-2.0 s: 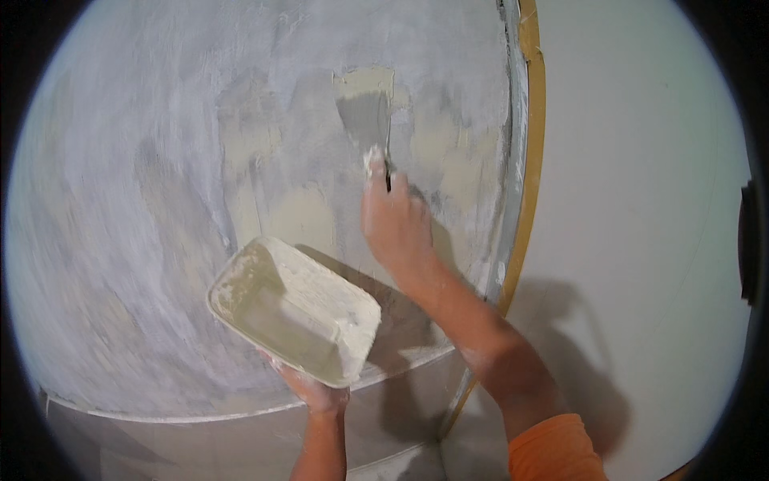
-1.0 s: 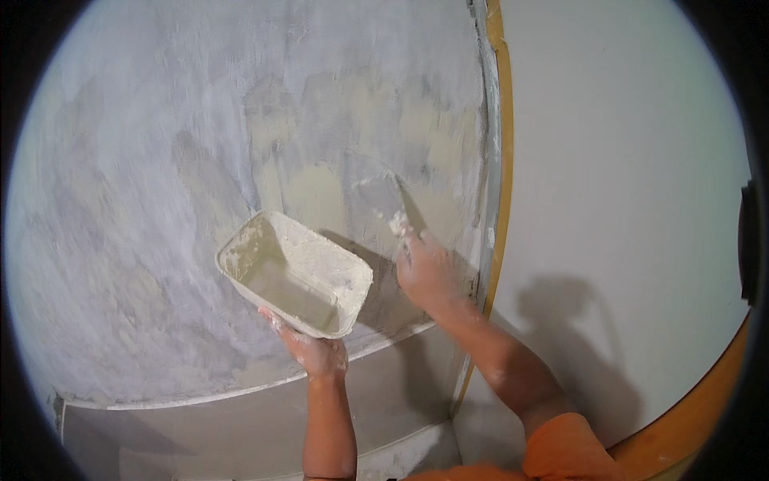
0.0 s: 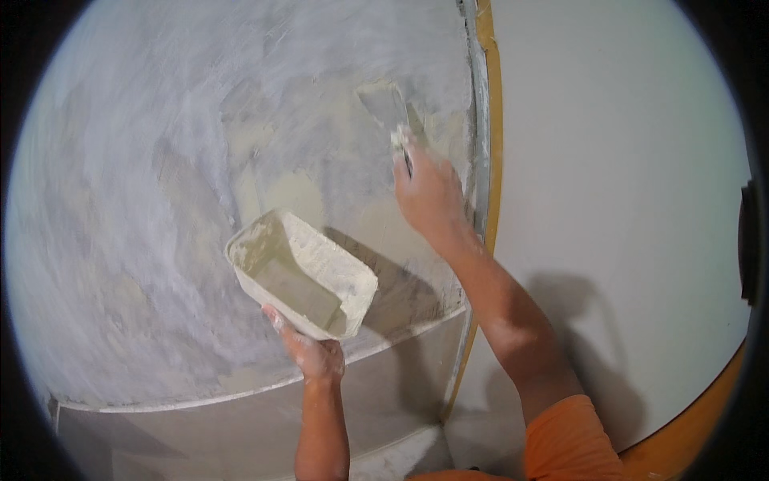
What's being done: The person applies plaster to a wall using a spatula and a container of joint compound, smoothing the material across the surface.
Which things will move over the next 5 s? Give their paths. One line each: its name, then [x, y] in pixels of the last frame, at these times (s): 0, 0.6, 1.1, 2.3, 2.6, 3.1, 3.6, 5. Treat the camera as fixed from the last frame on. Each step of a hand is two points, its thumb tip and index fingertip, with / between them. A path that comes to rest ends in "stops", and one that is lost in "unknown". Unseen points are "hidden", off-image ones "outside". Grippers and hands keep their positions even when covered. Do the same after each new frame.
metal putty knife: [393, 120] [405, 187] [391, 176] [436, 116] [410, 220] [417, 129] [417, 101] [427, 127]
left hand: [268, 311]/[284, 285] [269, 312]/[285, 290] [264, 313]/[278, 292] [264, 312]/[279, 290] [265, 308]/[282, 286] [266, 305]/[285, 276] [265, 297]/[287, 268] [264, 292]/[291, 270]
right hand: [400, 162]/[405, 138] [412, 231]/[418, 200] [391, 216]/[395, 186] [444, 154]/[453, 132] [417, 253]/[424, 230] [410, 168]/[420, 159] [418, 121]/[426, 107] [426, 133]/[433, 118]

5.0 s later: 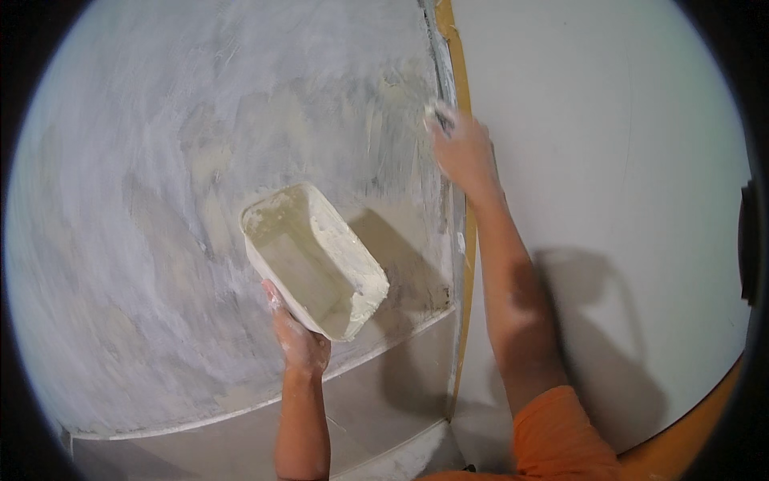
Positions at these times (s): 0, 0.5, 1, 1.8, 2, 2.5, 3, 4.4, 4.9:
white plastic tub of joint compound: [314, 262] [327, 247] [320, 246] [336, 315] [333, 323] [338, 347] [299, 355] [327, 294] [330, 290]
metal putty knife: [433, 114] [422, 183] [427, 164] [405, 313] [400, 322] [395, 346] [391, 352] [483, 105] [447, 102]
left hand: [266, 283]/[294, 262] [272, 274]/[302, 244] [269, 267]/[302, 242] [296, 333]/[314, 321] [294, 344]/[308, 330] [307, 362]/[293, 349] [259, 383]/[265, 364] [294, 318]/[279, 304] unknown
right hand: [433, 119]/[438, 106] [427, 209]/[437, 190] [445, 176]/[451, 159] [423, 331]/[409, 330] [418, 341]/[405, 336] [407, 360]/[397, 349] [415, 370]/[408, 357] [478, 131]/[496, 126] [441, 128]/[452, 120]

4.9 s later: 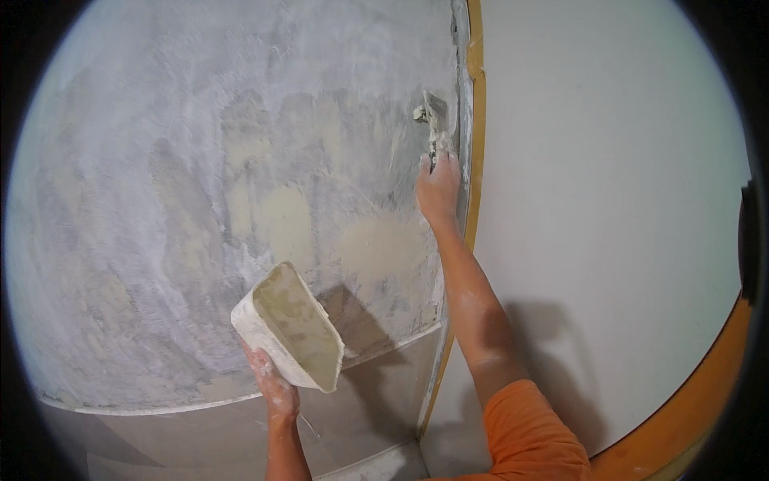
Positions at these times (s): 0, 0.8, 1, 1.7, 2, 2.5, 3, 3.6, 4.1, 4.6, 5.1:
white plastic tub of joint compound: [301, 323] [305, 318] [300, 323] [304, 316] [311, 310] [302, 320] [314, 315] [313, 319] [304, 323] [305, 314] [311, 318]
metal putty knife: [436, 127] [438, 116] [419, 141] [443, 136] [436, 244] [451, 193] [451, 127] [444, 180] [450, 247] [422, 224] [450, 126]
right hand: [427, 158]/[442, 147] [435, 152]/[447, 136] [415, 175]/[427, 158] [437, 176]/[451, 164] [435, 277]/[450, 257] [445, 229]/[455, 210] [453, 155]/[466, 136] [453, 211]/[463, 188] [462, 267]/[468, 244] [415, 263]/[422, 255] [454, 159]/[458, 150]

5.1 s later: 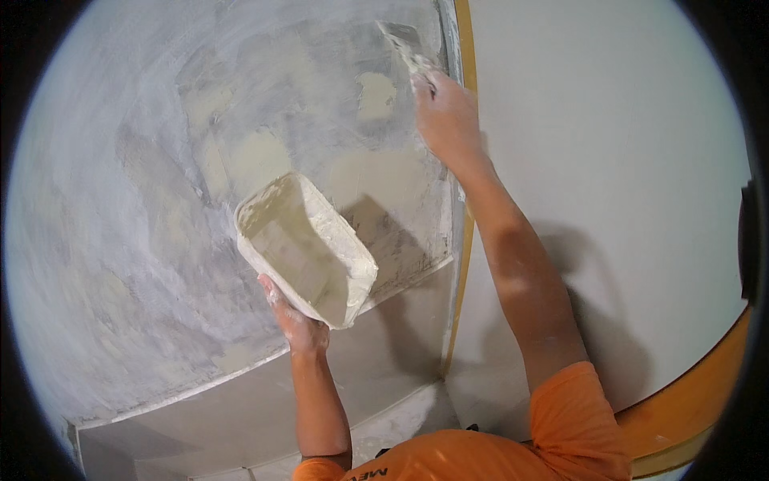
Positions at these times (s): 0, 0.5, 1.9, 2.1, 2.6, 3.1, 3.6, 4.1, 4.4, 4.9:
white plastic tub of joint compound: [305, 249] [298, 258] [286, 269] [284, 269] [299, 262] [289, 266] [280, 273] [290, 256] [292, 262] [299, 263]
metal putty knife: [411, 53] [399, 178] [411, 173] [412, 124] [385, 132] [424, 101] [417, 97] [429, 72] [397, 131] [423, 112]
left hand: [259, 279]/[281, 253] [255, 285]/[271, 263] [250, 303]/[263, 279] [249, 301]/[262, 279] [256, 291]/[272, 267] [254, 298]/[264, 276] [246, 307]/[253, 285] [249, 288]/[257, 266] [252, 290]/[263, 264] [256, 289]/[270, 266]
right hand: [419, 82]/[423, 74] [408, 205]/[407, 195] [416, 201]/[415, 192] [422, 151]/[421, 150] [386, 169]/[389, 164] [424, 123]/[426, 118] [413, 122]/[414, 124] [426, 98]/[433, 89] [406, 170]/[414, 153] [443, 131]/[428, 116]

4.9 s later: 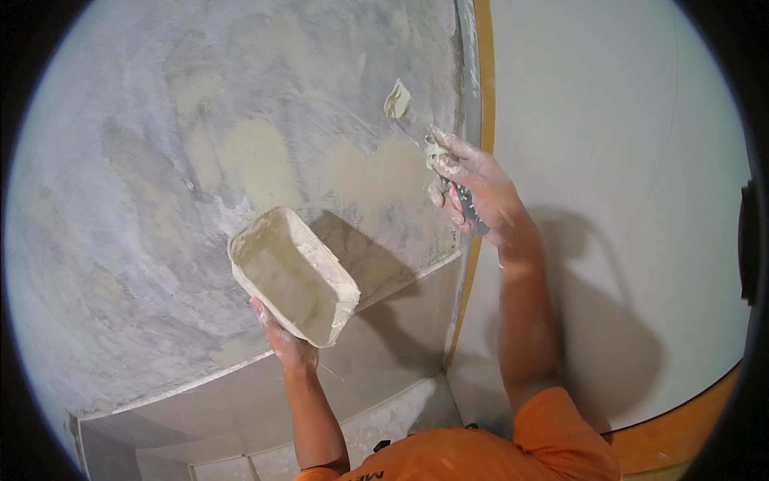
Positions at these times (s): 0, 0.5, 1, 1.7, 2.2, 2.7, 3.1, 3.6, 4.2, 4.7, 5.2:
white plastic tub of joint compound: [293, 277] [294, 280] [285, 310] [297, 363] [229, 395] [213, 353] [179, 288] [178, 270] [191, 281] [191, 284] [182, 296]
metal putty knife: [423, 139] [379, 213] [340, 278] [311, 322] [280, 363] [231, 304] [252, 211] [247, 179] [265, 154] [257, 246] [236, 152]
left hand: [251, 301]/[265, 277] [254, 310]/[266, 286] [252, 342]/[261, 320] [283, 394]/[277, 377] [221, 424]/[210, 414] [189, 382]/[195, 361] [152, 319]/[160, 299] [170, 298]/[167, 279] [168, 304]/[168, 286] [164, 310]/[172, 289] [166, 314]/[166, 300]
right hand: [441, 163]/[428, 142] [406, 231]/[385, 228] [364, 290]/[352, 296] [333, 330]/[335, 335] [304, 365]/[297, 360] [248, 324]/[243, 318] [264, 240]/[256, 236] [254, 217]/[260, 202] [261, 195]/[266, 182] [260, 279]/[261, 268] [241, 192]/[245, 177]

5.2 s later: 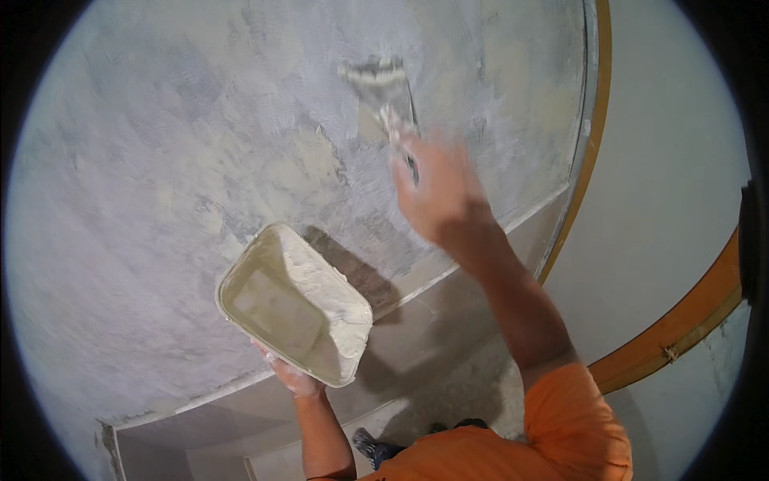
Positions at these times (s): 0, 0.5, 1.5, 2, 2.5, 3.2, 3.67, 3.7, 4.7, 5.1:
white plastic tub of joint compound: [296, 304] [290, 298] [296, 320] [348, 326] [349, 331] [345, 327] [355, 332] [356, 331] [341, 340] [330, 335]
metal putty knife: [387, 106] [419, 219] [396, 200] [422, 317] [405, 337] [406, 336] [402, 340] [402, 340] [382, 333] [395, 320]
left hand: [278, 335]/[269, 310] [263, 332]/[261, 303] [259, 344]/[269, 320] [308, 341]/[315, 323] [316, 347]/[315, 331] [315, 347]/[309, 329] [327, 346]/[323, 327] [329, 346]/[324, 327] [309, 361]/[306, 338] [293, 357]/[307, 333]
right hand: [402, 165]/[402, 142] [431, 259]/[430, 237] [406, 243]/[411, 229] [434, 338]/[416, 329] [417, 354]/[402, 351] [416, 354]/[403, 351] [412, 355]/[403, 353] [411, 355]/[403, 353] [387, 334]/[380, 342] [404, 353]/[400, 343]

